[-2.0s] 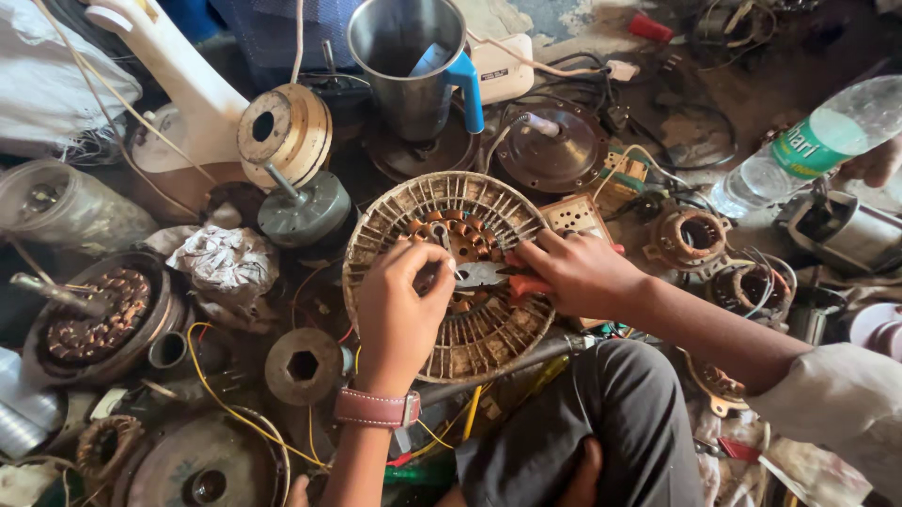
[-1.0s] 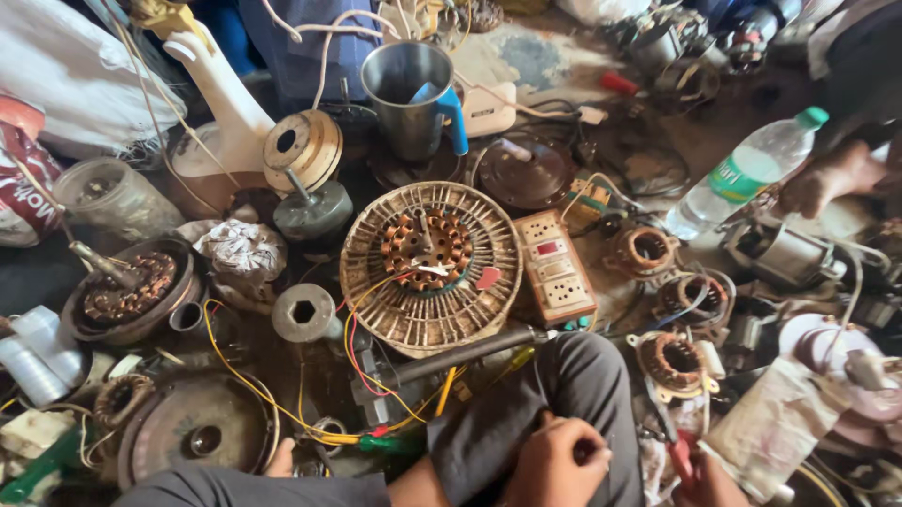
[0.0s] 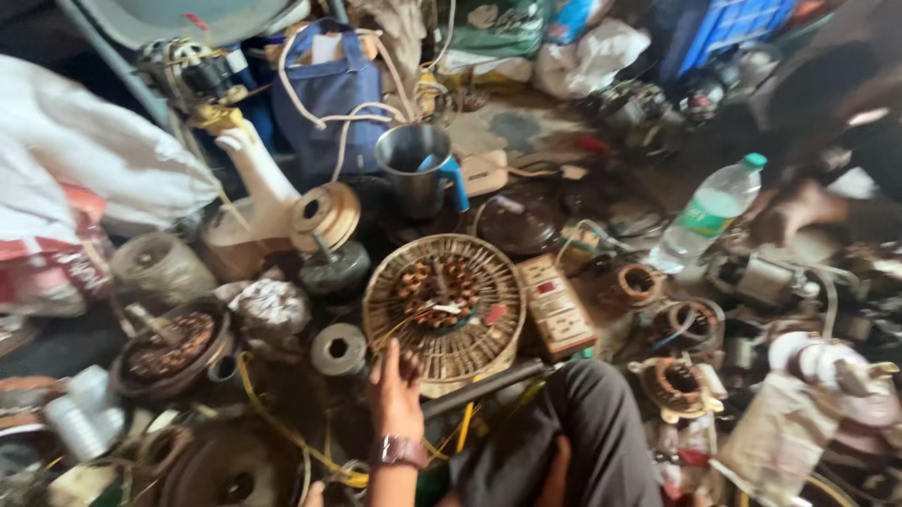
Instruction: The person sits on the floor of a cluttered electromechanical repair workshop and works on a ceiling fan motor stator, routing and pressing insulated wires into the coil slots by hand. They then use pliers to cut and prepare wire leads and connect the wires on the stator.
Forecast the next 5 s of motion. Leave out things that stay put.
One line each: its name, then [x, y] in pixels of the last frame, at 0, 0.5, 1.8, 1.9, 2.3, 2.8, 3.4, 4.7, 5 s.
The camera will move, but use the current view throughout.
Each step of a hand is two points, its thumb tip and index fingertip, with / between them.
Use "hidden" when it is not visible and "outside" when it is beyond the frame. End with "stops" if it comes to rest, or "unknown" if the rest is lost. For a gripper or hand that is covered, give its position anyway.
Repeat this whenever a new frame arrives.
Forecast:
bunch of red, yellow and black lead wires: [389, 335] [384, 324] [393, 286] [391, 283] [387, 280] [381, 283] [381, 283] [384, 284] [383, 291]
left hand: [390, 335]/[397, 343] [379, 308]/[379, 315] [430, 307]/[421, 281] [432, 306]/[422, 281] [429, 306]/[420, 300] [436, 311]/[430, 308] [443, 295]/[432, 292] [442, 312]/[443, 290] [421, 282]/[412, 280]
right hand: [651, 453]/[672, 457] [634, 486]/[664, 450] [445, 315]/[453, 305] [445, 315]/[453, 306] [441, 310]/[454, 304] [488, 365]/[499, 351] [567, 411]/[571, 402] [580, 434]/[581, 424] [578, 432]/[580, 423]

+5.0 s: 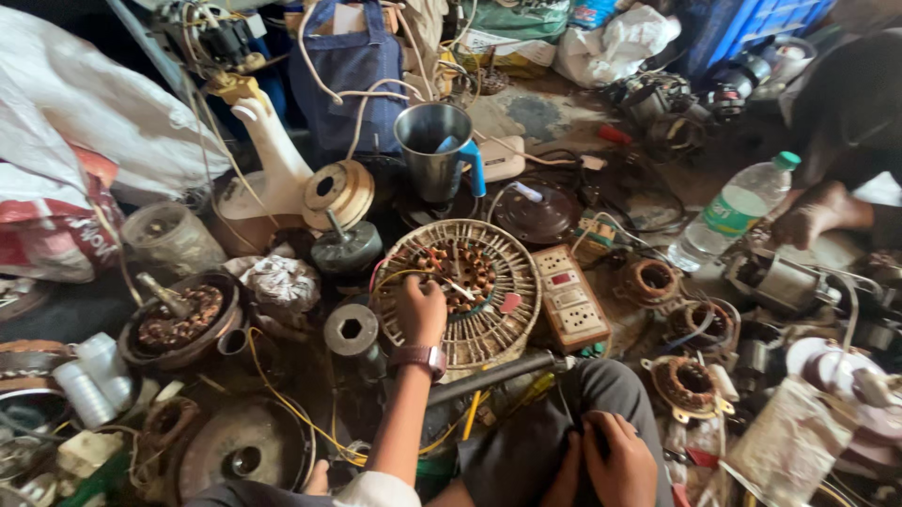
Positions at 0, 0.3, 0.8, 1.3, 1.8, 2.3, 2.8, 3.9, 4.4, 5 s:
bunch of red, yellow and black lead wires: [395, 273] [396, 260] [393, 261] [403, 264] [423, 305] [433, 339] [442, 330] [432, 361] [437, 369] [463, 389]
left hand: [433, 267]/[425, 264] [431, 254]/[436, 256] [431, 248]/[434, 245] [384, 242]/[404, 243] [447, 278]/[461, 275] [454, 339]/[447, 317] [456, 386]/[430, 358] [436, 397]/[449, 403] [437, 360]/[453, 363] [438, 344]/[448, 338]
right hand: [585, 425]/[588, 417] [582, 426]/[586, 417] [577, 429]/[581, 418] [575, 425]/[579, 415] [472, 270]/[440, 292] [446, 296]/[440, 309] [448, 328]/[438, 326] [483, 346]/[487, 314] [485, 461]/[483, 461] [544, 458]/[546, 449]

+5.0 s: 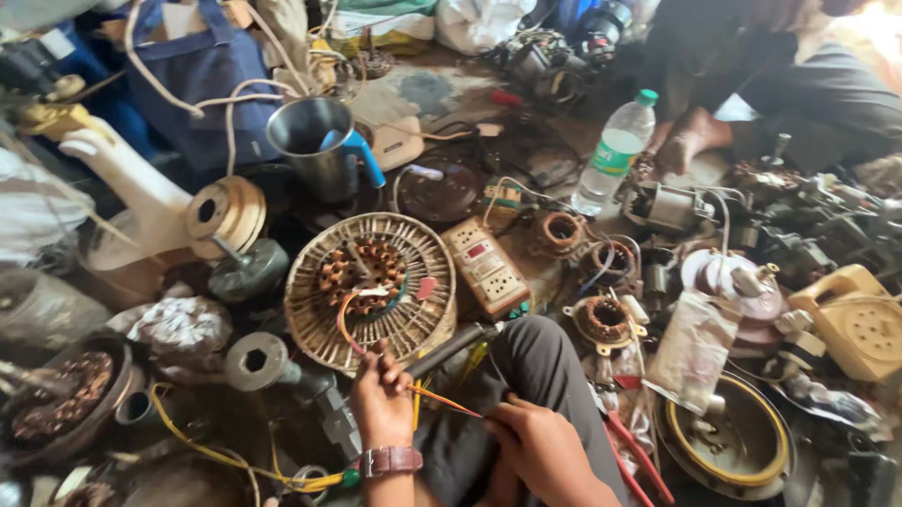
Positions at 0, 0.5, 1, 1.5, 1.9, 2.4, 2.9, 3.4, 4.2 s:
bunch of red, yellow and black lead wires: [402, 383] [388, 397] [368, 374] [367, 371] [317, 304] [289, 355] [254, 464] [271, 436] [301, 237]
left hand: [368, 345]/[378, 337] [485, 435]/[472, 369] [459, 351]/[461, 355] [438, 335]/[451, 343] [319, 312]/[339, 314] [286, 369]/[293, 362] outside outside/[257, 492] [319, 276]/[317, 262]
right hand: [490, 426]/[491, 417] [504, 431]/[489, 417] [572, 328]/[572, 313] [568, 370]/[580, 344] [574, 371]/[586, 347] [419, 448]/[411, 406] [313, 488]/[313, 490] [274, 468]/[264, 473] [296, 234]/[283, 234]

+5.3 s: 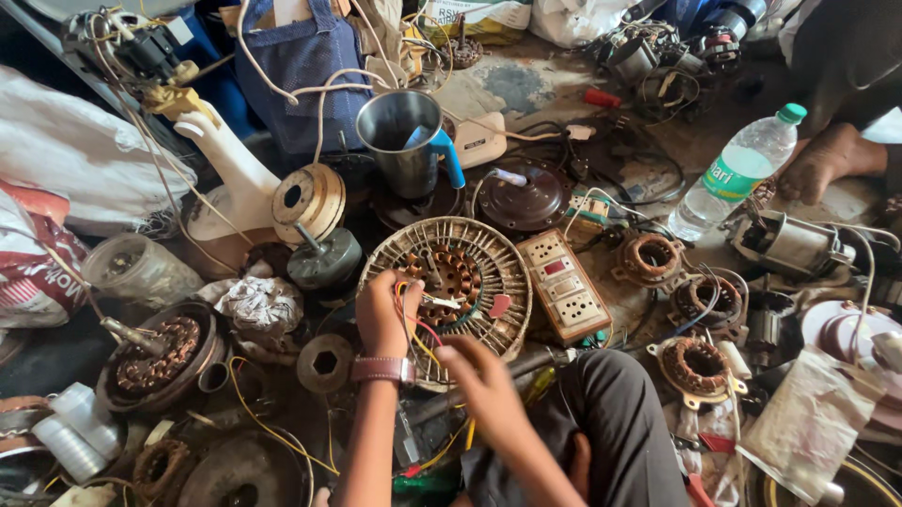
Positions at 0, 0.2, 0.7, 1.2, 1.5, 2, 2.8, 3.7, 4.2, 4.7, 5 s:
bunch of red, yellow and black lead wires: [416, 327] [420, 324] [430, 266] [432, 249] [430, 248] [432, 260] [432, 260] [440, 255] [437, 267] [432, 254] [431, 240]
left hand: [424, 279]/[413, 280] [425, 279]/[410, 272] [439, 278]/[423, 266] [429, 266]/[422, 272] [428, 263]/[420, 266] [421, 261]/[417, 265] [424, 265]/[421, 266] [434, 270]/[426, 273] [431, 255]/[416, 236] [438, 256]/[432, 226] [444, 249]/[443, 204]
right hand: [448, 352]/[446, 341] [418, 346]/[410, 337] [463, 264]/[470, 262] [467, 221]/[462, 209] [462, 211]/[459, 199] [475, 235]/[473, 223] [485, 237]/[477, 221] [471, 238]/[460, 220] [491, 276]/[463, 252] [482, 230]/[462, 216] [465, 204]/[452, 195]

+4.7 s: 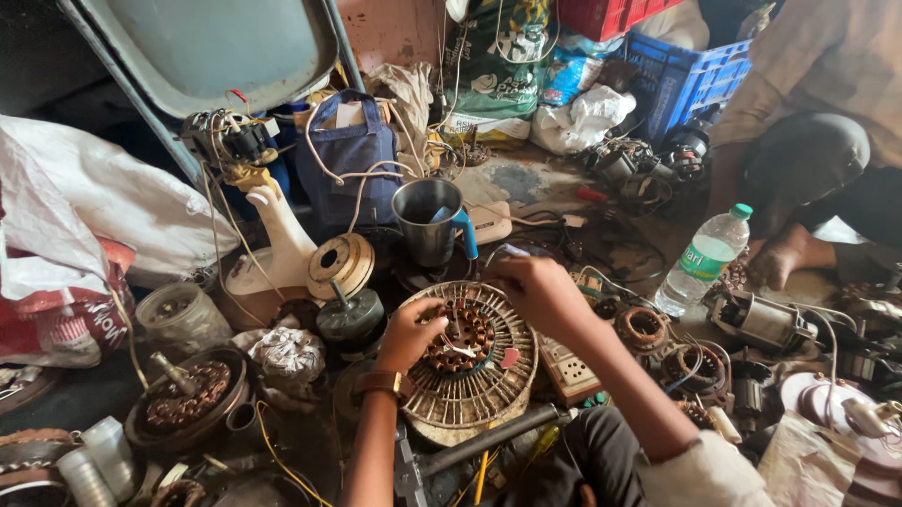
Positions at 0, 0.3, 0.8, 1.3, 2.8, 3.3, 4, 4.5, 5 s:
red-handled pliers: outside outside outside outside [543, 450] [518, 446] [512, 440] [498, 444] [485, 453]
bunch of red, yellow and black lead wires: [454, 307] [454, 295] [453, 297] [435, 313] [427, 391] [441, 393] [456, 391] [473, 384] [445, 405]
left hand: [458, 310]/[453, 286] [465, 302]/[465, 266] [468, 273]/[466, 268] [434, 276]/[429, 276] [438, 393]/[444, 350] [446, 406]/[464, 365] [458, 439]/[482, 391] [463, 448]/[481, 402] [446, 445]/[466, 406]
right hand: [498, 287]/[482, 276] [484, 266]/[473, 259] [466, 266]/[454, 260] [484, 302]/[475, 279] [561, 492]/[533, 451] [540, 499]/[512, 458] [550, 482]/[512, 435] [516, 485]/[485, 439] [499, 494]/[473, 457]

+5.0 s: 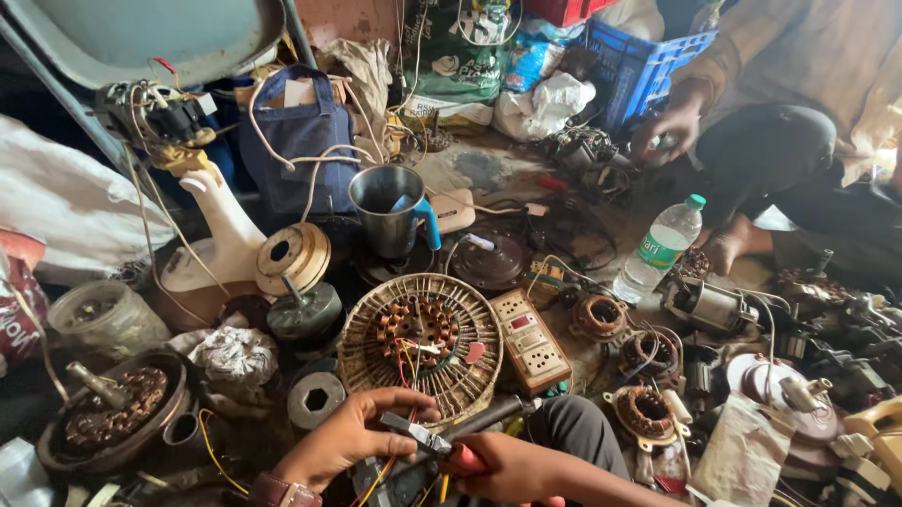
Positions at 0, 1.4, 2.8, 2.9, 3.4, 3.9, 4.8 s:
red-handled pliers: [451, 452] [470, 434] [470, 438] [469, 440] [484, 459] [590, 486] hidden
bunch of red, yellow and black lead wires: [409, 406] [415, 397] [399, 386] [392, 387] [386, 374] [394, 353] [404, 327]
left hand: [411, 448]/[430, 405] [427, 427]/[448, 370] [428, 430]/[434, 443] [427, 439]/[433, 448] [371, 381]/[379, 386] [406, 352]/[388, 338] [418, 312]/[400, 295]
right hand: [466, 492]/[439, 456] [461, 466]/[465, 461] [468, 468]/[467, 461] [466, 468]/[470, 462] [505, 496]/[469, 472] [600, 503]/[588, 481] outside

